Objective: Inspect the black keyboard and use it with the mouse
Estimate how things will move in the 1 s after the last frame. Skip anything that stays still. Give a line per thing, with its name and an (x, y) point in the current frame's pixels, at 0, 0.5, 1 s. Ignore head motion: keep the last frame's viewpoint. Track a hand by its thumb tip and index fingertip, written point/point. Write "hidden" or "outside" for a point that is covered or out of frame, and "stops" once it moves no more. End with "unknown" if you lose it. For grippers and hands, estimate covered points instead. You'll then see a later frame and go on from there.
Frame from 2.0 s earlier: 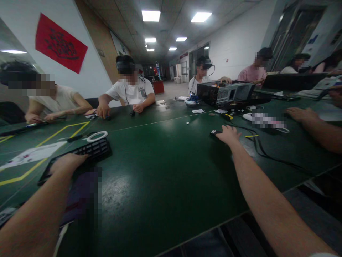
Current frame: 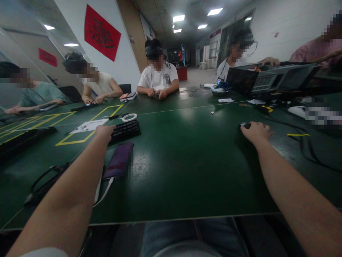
black keyboard: hidden (121, 131) (147, 113)
black computer mouse: (246, 126) (246, 127) (236, 119)
right hand: (241, 126)/(249, 125) (242, 127)/(250, 125) (231, 122)/(234, 117)

